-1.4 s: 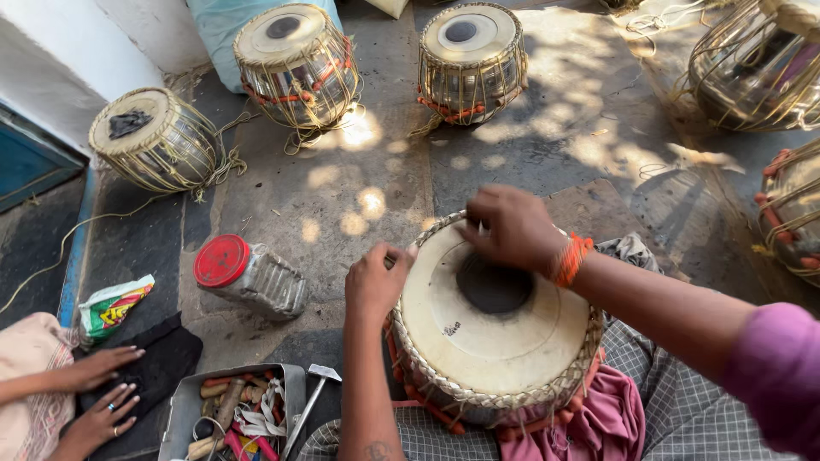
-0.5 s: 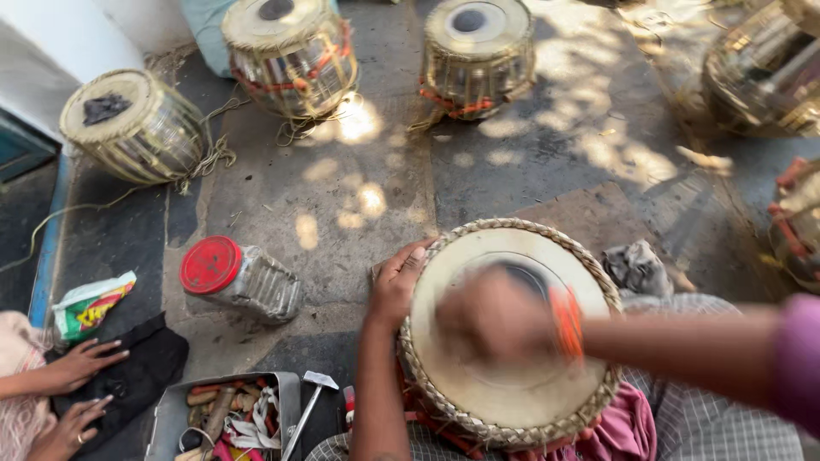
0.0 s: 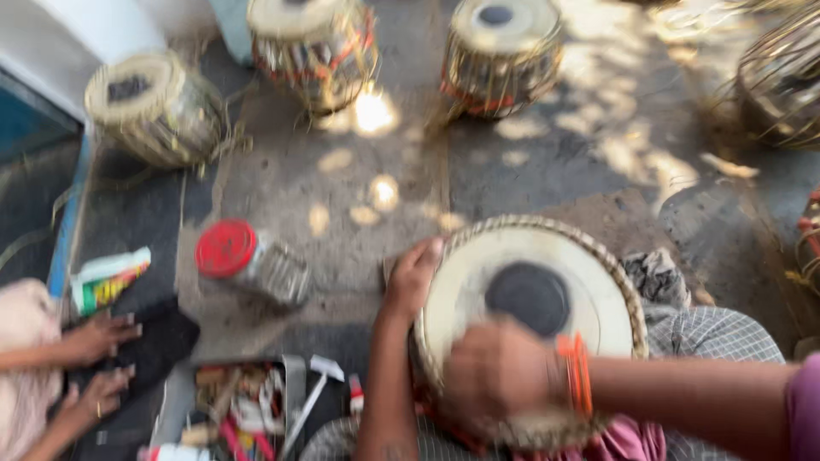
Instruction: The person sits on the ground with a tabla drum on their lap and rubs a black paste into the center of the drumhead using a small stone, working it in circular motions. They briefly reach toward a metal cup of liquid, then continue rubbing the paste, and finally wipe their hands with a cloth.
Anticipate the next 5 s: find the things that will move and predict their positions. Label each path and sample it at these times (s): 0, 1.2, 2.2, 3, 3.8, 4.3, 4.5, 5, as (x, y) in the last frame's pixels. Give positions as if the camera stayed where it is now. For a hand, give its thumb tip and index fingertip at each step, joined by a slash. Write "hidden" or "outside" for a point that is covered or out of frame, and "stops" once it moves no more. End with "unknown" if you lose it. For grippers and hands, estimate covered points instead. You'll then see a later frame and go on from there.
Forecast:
tabla drum with cream head and black center: (529, 333) (517, 319) (510, 327) stops
smooth black rubbing stone: hidden hidden (515, 229) (495, 224) (478, 266) (468, 294) (463, 305) hidden
left hand: (436, 239)/(450, 233) (437, 249)/(436, 236) (427, 258)/(427, 244) (424, 257)/(427, 246) (422, 260)/(423, 247) (420, 262)/(420, 248) (425, 260)/(425, 242) (414, 253)/(424, 242)
right hand: (464, 341)/(458, 326) (484, 271)/(501, 265) (492, 258)/(511, 253) (471, 251)/(490, 248) (460, 257)/(479, 255) (453, 272)/(476, 262) (454, 253)/(464, 243) (432, 273)/(440, 249)

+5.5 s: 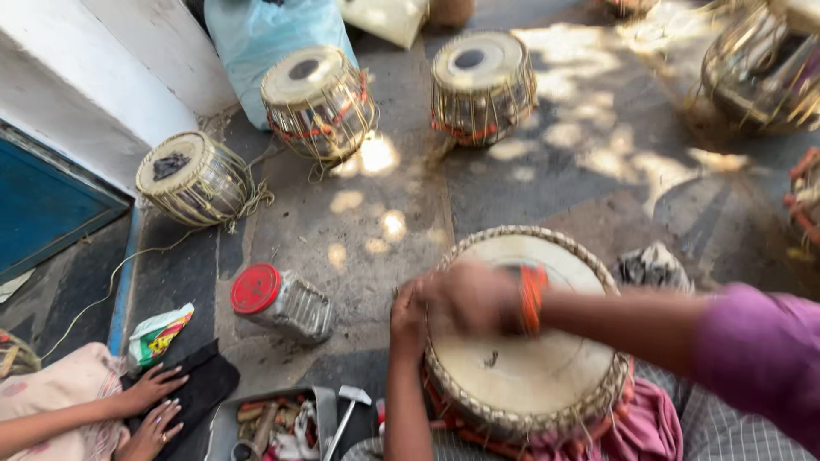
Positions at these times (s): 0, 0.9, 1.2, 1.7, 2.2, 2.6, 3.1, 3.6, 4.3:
smooth black rubbing stone: hidden hidden hidden hidden hidden hidden hidden (508, 242) (500, 298)
left hand: (421, 275)/(435, 265) (425, 274)/(434, 267) (426, 280)/(433, 272) (426, 277)/(433, 268) (427, 281)/(434, 267) (437, 281)/(437, 259) stops
right hand: (443, 325)/(427, 306) (453, 351)/(450, 336) (433, 309)/(437, 289) (456, 353)/(446, 334) (451, 358)/(454, 343) (481, 346)/(486, 319) (506, 279)/(525, 272) (495, 267)/(510, 258) (486, 280)/(503, 274)

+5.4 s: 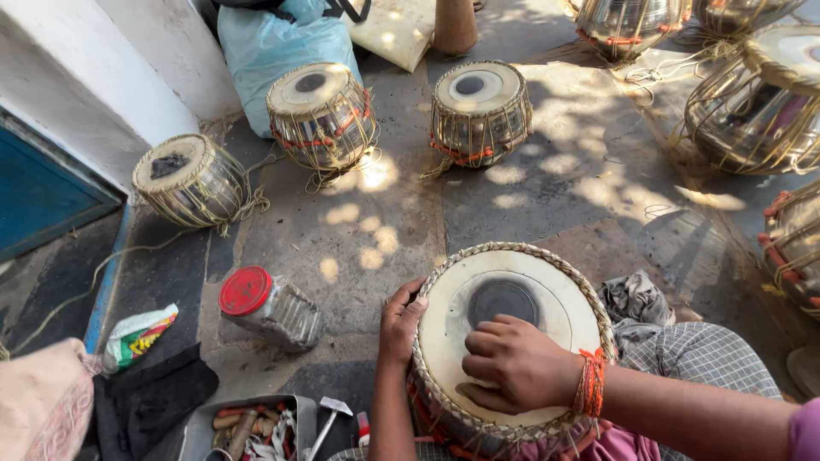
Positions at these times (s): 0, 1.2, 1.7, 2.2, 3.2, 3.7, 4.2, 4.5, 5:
tabla drum with cream head and black center: (512, 348) (509, 347) (510, 348) (514, 347) (513, 347) (525, 346) (531, 328) (541, 326) (537, 321)
smooth black rubbing stone: hidden (471, 334) (467, 298) (500, 329) (491, 388) (507, 384) (527, 351) (539, 349) hidden
steel cup: hidden hidden hidden (592, 105) (578, 168) (577, 177) (522, 203) (472, 220) (498, 218)
left hand: (426, 293)/(432, 270) (425, 295)/(429, 273) (422, 299)/(416, 278) (515, 332)/(500, 312) (516, 391)/(508, 377) (538, 386)/(528, 381) (547, 365)/(536, 366) (558, 366)/(548, 360) (552, 357)/(545, 355)
right hand: (473, 359)/(485, 343) (462, 343)/(483, 328) (461, 305)/(465, 284) (459, 217)/(469, 190) (571, 188)/(579, 159) (569, 183)/(587, 185) (525, 214)/(538, 210) (488, 231)/(497, 223) (507, 231)/(518, 222)

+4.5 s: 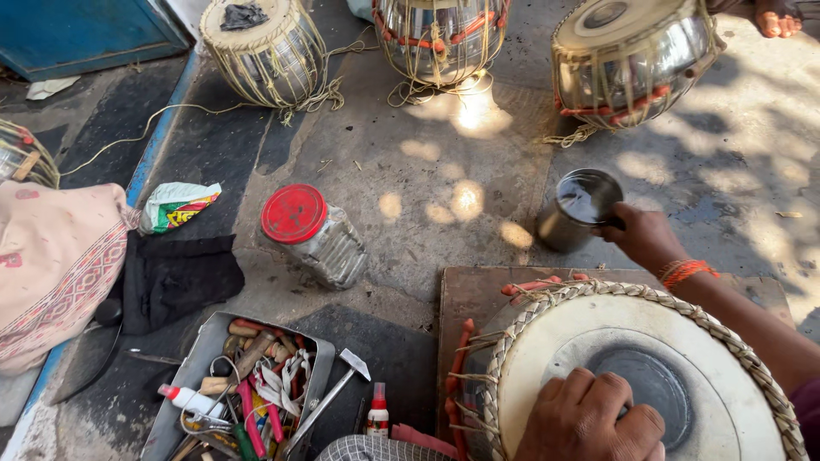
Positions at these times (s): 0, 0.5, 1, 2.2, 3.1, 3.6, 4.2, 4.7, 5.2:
tabla drum with cream head and black center: (634, 391) (633, 381) (599, 393) (553, 380) (576, 392) (575, 392) (621, 427) (632, 406) (611, 424)
smooth black rubbing stone: (620, 416) hidden hidden hidden hidden hidden (486, 388) hidden hidden
steel cup: (579, 210) (614, 219) (710, 228) (722, 230) stops
crumpled grey rag: (768, 403) (768, 403) (768, 403) (709, 386) (699, 375) (764, 395) stops
left hand: (639, 449)/(629, 437) (632, 431)/(623, 423) (572, 403)/(584, 382) (563, 273)/(557, 274) (605, 313)/(591, 312) (607, 316)/(600, 313) (486, 323)/(481, 322) (553, 405)/(551, 386) (649, 341)/(649, 335)
right hand: (589, 227)/(603, 221) (612, 235)/(631, 229) (686, 237)/(705, 234) (694, 391)/(700, 373) (683, 355)/(695, 330) (651, 310)/(635, 270) (696, 367)/(671, 310) (732, 406)/(700, 342) (685, 346)/(654, 302)

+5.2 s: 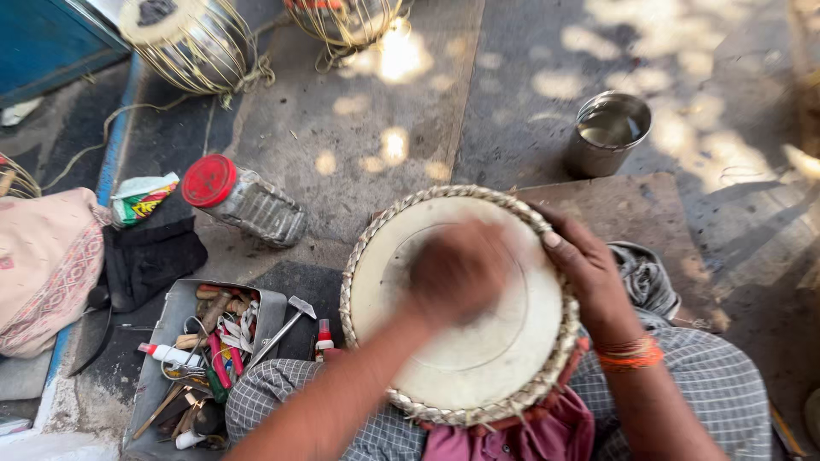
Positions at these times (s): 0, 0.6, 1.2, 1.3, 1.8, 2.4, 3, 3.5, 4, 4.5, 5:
tabla drum with cream head and black center: (461, 307) (458, 305) (458, 302) (460, 303) (462, 302) (440, 294) (441, 309) (434, 302) (447, 303) (444, 300) (451, 304)
smooth black rubbing stone: hidden hidden hidden hidden hidden hidden (672, 433) (761, 327) (788, 344) stops
crumpled grey rag: (643, 279) (643, 279) (643, 279) (643, 279) (643, 279) (643, 279) (643, 279) (643, 279) (643, 279) (671, 295) (685, 301)
small flat dark scraper: hidden hidden hidden hidden hidden hidden hidden hidden hidden (587, 280) (615, 256)
left hand: (511, 239)/(511, 235) (491, 187)/(482, 188) (513, 206)/(514, 206) (518, 206)/(513, 210) (474, 186)/(467, 187) (434, 227)/(422, 229) (576, 390)/(550, 318) (458, 394)/(405, 304) (457, 398)/(387, 313) (479, 382)/(436, 309) (483, 376)/(448, 310)
right hand: (548, 240)/(530, 208) (541, 231)/(525, 202) (542, 231)/(526, 204) (541, 232)/(526, 205) (545, 228)/(528, 202) (515, 225)/(501, 194) (670, 378)/(630, 378) (718, 312)/(748, 285) (634, 281)/(655, 239) (699, 312)/(704, 278) (567, 264)/(563, 245)

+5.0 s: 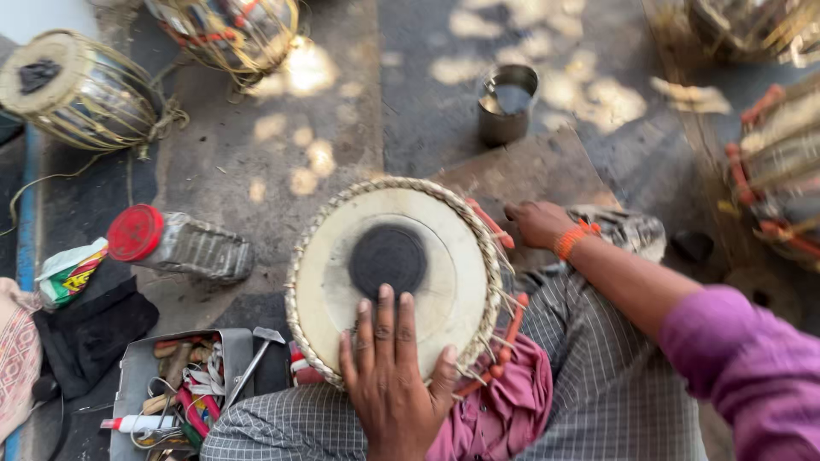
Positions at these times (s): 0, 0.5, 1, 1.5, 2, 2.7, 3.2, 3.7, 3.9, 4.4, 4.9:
tabla drum with cream head and black center: (400, 287) (408, 293) (417, 292) (416, 289) (418, 293) (428, 279) (439, 285) (440, 284) (441, 277) (434, 284) (434, 283)
small flat dark scraper: (548, 211) (567, 178) (526, 83) (529, 70) (573, 89) (646, 121) (429, 208) (479, 225) (475, 294) (432, 210) (467, 309)
left hand: (448, 345)/(401, 295) (345, 235)/(308, 204) (359, 249)/(346, 217) (363, 246)/(349, 216) (351, 237)/(342, 218) (346, 213)/(327, 192) (370, 215)/(365, 192) (367, 209)/(363, 194) (357, 204)/(356, 197) (368, 209)/(364, 181) (358, 207)/(360, 185)
right hand: (510, 229)/(502, 213) (559, 172)/(548, 169) (526, 87)/(523, 82) (509, 52)/(529, 59) (680, 65)/(674, 63) (645, 136)/(642, 128) (421, 214)/(411, 203) (477, 237)/(472, 226) (471, 302)/(459, 289) (422, 222)/(418, 207) (460, 315)/(452, 301)

